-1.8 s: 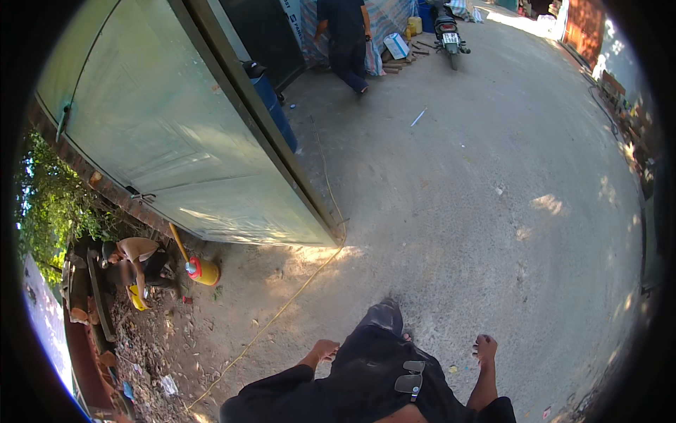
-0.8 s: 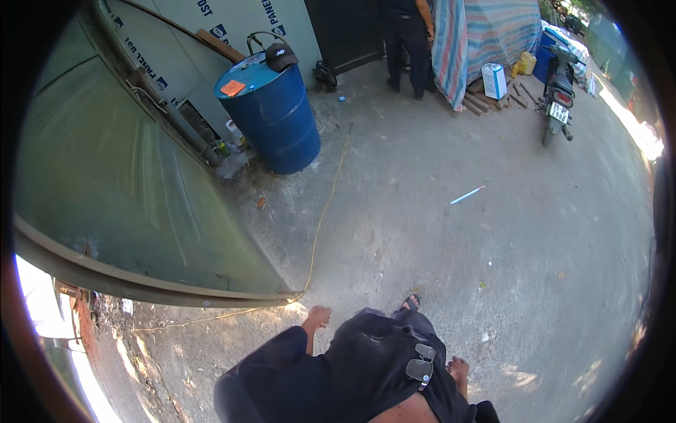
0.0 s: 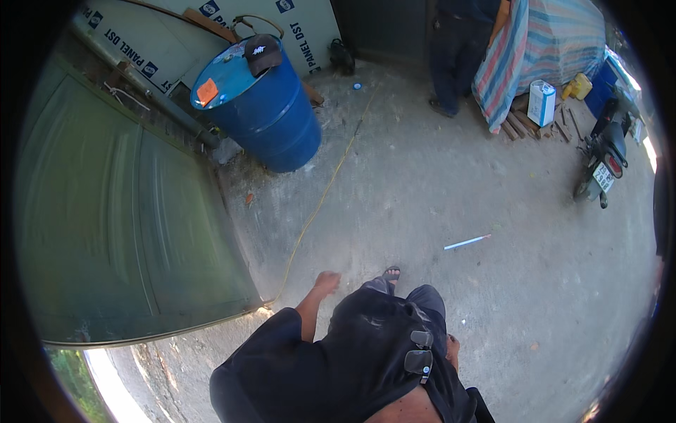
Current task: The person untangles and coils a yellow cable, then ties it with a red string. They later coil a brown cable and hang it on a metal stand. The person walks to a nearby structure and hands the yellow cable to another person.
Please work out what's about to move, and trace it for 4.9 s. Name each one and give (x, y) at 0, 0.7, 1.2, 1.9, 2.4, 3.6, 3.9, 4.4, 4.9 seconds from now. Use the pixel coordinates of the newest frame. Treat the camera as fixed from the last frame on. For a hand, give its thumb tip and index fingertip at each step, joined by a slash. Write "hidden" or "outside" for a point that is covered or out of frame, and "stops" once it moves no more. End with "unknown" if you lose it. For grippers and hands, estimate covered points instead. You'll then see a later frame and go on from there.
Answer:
grey ribbed metal door: (382, 27) (382, 27) (382, 27) outside outside outside outside outside (289, 22)
left hand: (340, 276)/(339, 280) (397, 171)/(394, 173) (407, 21)/(399, 22) outside outside outside outside outside (298, 25)/(296, 25)
right hand: (445, 332)/(441, 332) (508, 263)/(504, 265) (499, 201)/(497, 206) (494, 187)/(492, 192) (508, 141)/(505, 147) (475, 131)/(474, 137) (488, 125)/(487, 129) (483, 99)/(482, 104) (428, 72)/(430, 77)

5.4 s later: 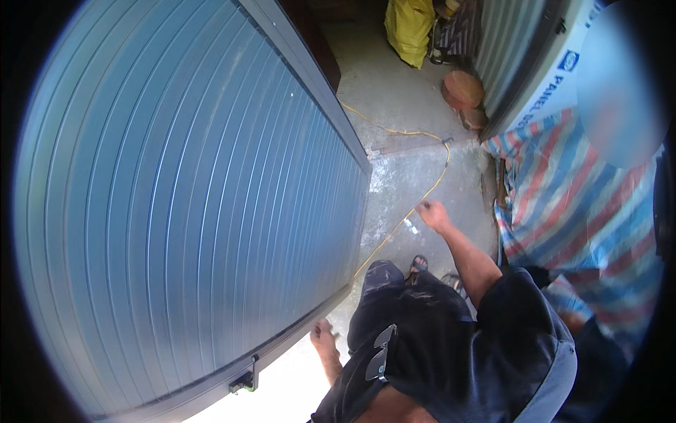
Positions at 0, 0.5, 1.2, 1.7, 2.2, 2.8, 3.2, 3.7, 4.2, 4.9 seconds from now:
grey ribbed metal door: (201, 211) (201, 211) (201, 211) (201, 211) (201, 211) (201, 211) (201, 211) (201, 211) (260, 219) (362, 241)
yellow cable with orange plug: (412, 211) (412, 211) (323, 59) (313, 50) (367, 39) (380, 208) (460, 370) outside (350, 390) (322, 390)
left hand: (319, 323)/(319, 320) (285, 247)/(289, 255) (302, 196)/(300, 206) (337, 203)/(337, 205) (385, 103)/(367, 104) (412, 213)/(434, 218) outside outside outside outside
right hand: (415, 208)/(419, 207) (366, 79)/(369, 80) (228, 16)/(217, 16) (230, 11)/(220, 16) outside (398, 176)/(338, 187) (423, 342)/(408, 345) (269, 362)/(271, 361) (237, 358)/(250, 361) (366, 371)/(371, 371)

